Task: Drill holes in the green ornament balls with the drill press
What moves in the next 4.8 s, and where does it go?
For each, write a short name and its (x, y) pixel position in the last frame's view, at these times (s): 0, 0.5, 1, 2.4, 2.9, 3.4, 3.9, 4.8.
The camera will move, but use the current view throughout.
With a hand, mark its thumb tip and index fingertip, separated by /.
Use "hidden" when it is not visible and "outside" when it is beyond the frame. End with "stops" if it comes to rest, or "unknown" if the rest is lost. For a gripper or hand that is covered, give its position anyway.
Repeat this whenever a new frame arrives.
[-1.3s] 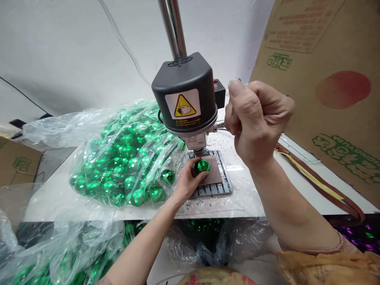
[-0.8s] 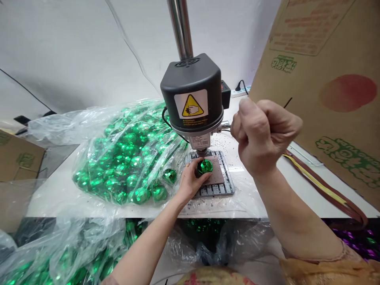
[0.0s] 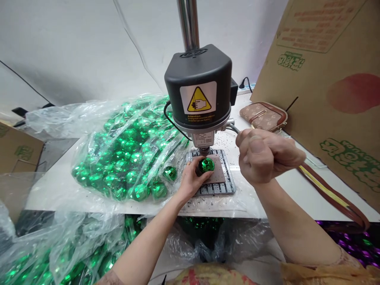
green ornament ball: hidden hidden hidden hidden (188, 157) (196, 161) (203, 164) (208, 166)
right hand: (247, 141)/(263, 162) (242, 149)/(256, 166) (251, 104)/(261, 143) (254, 86)/(260, 130) (258, 88)/(258, 130) (258, 91)/(259, 132) (257, 92)/(255, 131) (254, 109)/(259, 148)

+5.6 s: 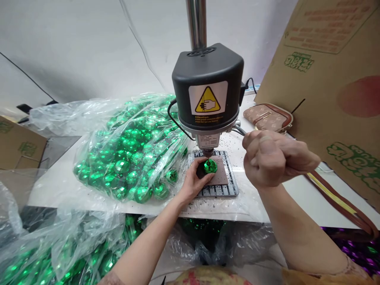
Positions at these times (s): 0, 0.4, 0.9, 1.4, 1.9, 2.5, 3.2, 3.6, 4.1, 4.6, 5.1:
drill press feed lever: (240, 131) (241, 133) (241, 127) (242, 127) (241, 125) (246, 125) (247, 125) (246, 124) (245, 124) (242, 130) (241, 132)
green ornament ball: (210, 166) (211, 167) (210, 166) (221, 235) hidden hidden hidden hidden hidden hidden hidden
green ornament ball: hidden hidden hidden hidden hidden (193, 160) (204, 164) (208, 165) (210, 167) stops
left hand: (214, 173)/(208, 160) (214, 173)/(208, 160) (214, 172)/(207, 159) (220, 244)/(228, 239) (186, 161)/(193, 155) (191, 159)/(193, 149) (208, 168)/(204, 155) (212, 173)/(206, 157) (214, 174)/(207, 159) stops
right hand: (255, 142)/(272, 165) (249, 145)/(270, 170) (261, 111)/(270, 151) (267, 81)/(273, 127) (274, 83)/(271, 132) (277, 90)/(266, 133) (277, 99)/(256, 128) (272, 93)/(264, 133) (265, 83)/(272, 130) (267, 131)/(267, 161) (256, 144)/(267, 167)

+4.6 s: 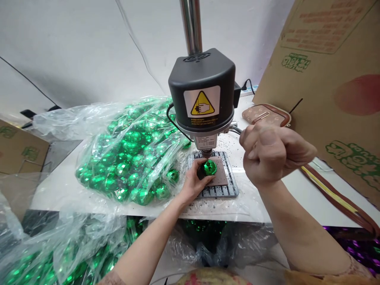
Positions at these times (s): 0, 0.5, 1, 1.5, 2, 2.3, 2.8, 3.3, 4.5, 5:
green ornament ball: (210, 168) (210, 168) (210, 168) (207, 181) hidden hidden hidden hidden hidden hidden
green ornament ball: (173, 176) (173, 176) (173, 176) (173, 176) (173, 176) (180, 176) (191, 177) (201, 171) (210, 168) (210, 167)
left hand: (214, 175)/(207, 162) (214, 175)/(207, 162) (214, 175)/(207, 162) (213, 190)/(211, 178) (214, 244)/(230, 240) (179, 183)/(187, 178) (193, 181)/(193, 168) (203, 175)/(203, 160) (214, 173)/(208, 160) (215, 173)/(208, 160)
right hand: (259, 132)/(262, 160) (251, 144)/(263, 167) (243, 153)/(260, 174) (256, 82)/(266, 125) (259, 87)/(266, 129) (259, 91)/(265, 133) (257, 96)/(261, 137) (254, 112)/(250, 133) (256, 91)/(265, 136) (261, 129)/(264, 160)

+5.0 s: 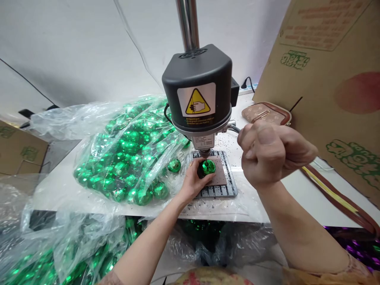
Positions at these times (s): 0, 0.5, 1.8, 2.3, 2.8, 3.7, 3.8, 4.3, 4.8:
green ornament ball: (208, 167) (207, 168) (222, 248) hidden hidden hidden hidden hidden hidden
green ornament ball: (174, 165) (174, 165) (174, 165) (174, 165) (182, 169) (196, 171) (195, 168) (206, 167) (210, 169)
left hand: (213, 173)/(206, 160) (213, 173)/(206, 160) (215, 253)/(230, 253) (191, 195)/(200, 193) (181, 160)/(185, 154) (196, 167)/(191, 158) (196, 166)/(191, 156) (206, 170)/(201, 158) (212, 173)/(205, 159)
right hand: (258, 129)/(262, 161) (249, 143)/(262, 166) (255, 77)/(262, 126) (255, 85)/(263, 132) (258, 91)/(259, 136) (259, 103)/(257, 137) (262, 99)/(259, 136) (260, 97)/(263, 138) (261, 98)/(259, 136)

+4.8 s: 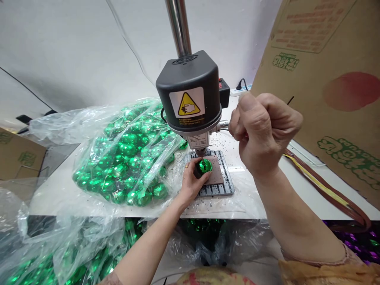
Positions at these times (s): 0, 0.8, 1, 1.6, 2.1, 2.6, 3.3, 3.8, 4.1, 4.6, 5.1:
green ornament ball: (205, 167) (204, 166) (204, 166) (204, 166) (204, 167) (221, 238) hidden hidden hidden hidden hidden
green ornament ball: hidden hidden hidden hidden hidden hidden hidden hidden hidden (187, 162) (198, 164)
left hand: (210, 172)/(203, 159) (210, 172)/(203, 160) (210, 172)/(203, 160) (210, 172)/(204, 160) (209, 171)/(203, 159) (220, 248)/(232, 243) (162, 194)/(160, 191) (178, 184)/(181, 181) (184, 154)/(186, 148) (187, 160)/(181, 155) (197, 163)/(195, 155)
right hand: (242, 99)/(246, 133) (242, 131)/(247, 157) (238, 137)/(248, 159) (234, 147)/(249, 167) (239, 101)/(248, 140) (241, 85)/(249, 126) (242, 95)/(248, 132) (242, 94)/(246, 132) (242, 95)/(248, 132) (242, 96)/(246, 136) (240, 97)/(245, 137)

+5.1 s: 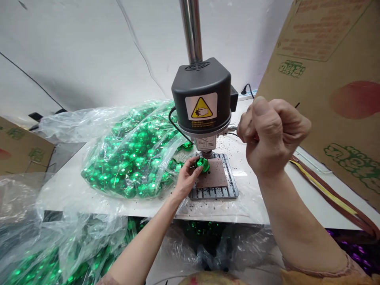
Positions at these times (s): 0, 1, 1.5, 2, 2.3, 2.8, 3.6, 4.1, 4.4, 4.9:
drill press feed lever: (234, 128) (235, 131) (234, 133) (234, 137) (233, 128) (232, 130) (233, 129) stops
green ornament ball: (202, 165) (209, 169) (210, 169) (210, 170) (209, 168) (221, 233) hidden hidden hidden hidden
green ornament ball: (180, 168) (180, 168) (180, 168) (180, 168) (180, 168) (180, 168) (183, 159) (201, 167) (199, 165) (205, 167)
left hand: (202, 165)/(200, 157) (214, 175)/(207, 162) (214, 175)/(207, 162) (214, 176)/(207, 163) (213, 174)/(206, 162) (218, 251)/(230, 239) (188, 163)/(191, 155) (201, 166)/(199, 160) (197, 158)/(199, 157) (209, 167)/(205, 158)
right hand: (253, 103)/(255, 140) (252, 112)/(255, 148) (251, 138)/(256, 162) (241, 153)/(257, 174) (250, 101)/(257, 140) (250, 94)/(258, 130) (251, 101)/(255, 137) (252, 101)/(255, 137) (253, 103)/(256, 136) (255, 103)/(251, 137)

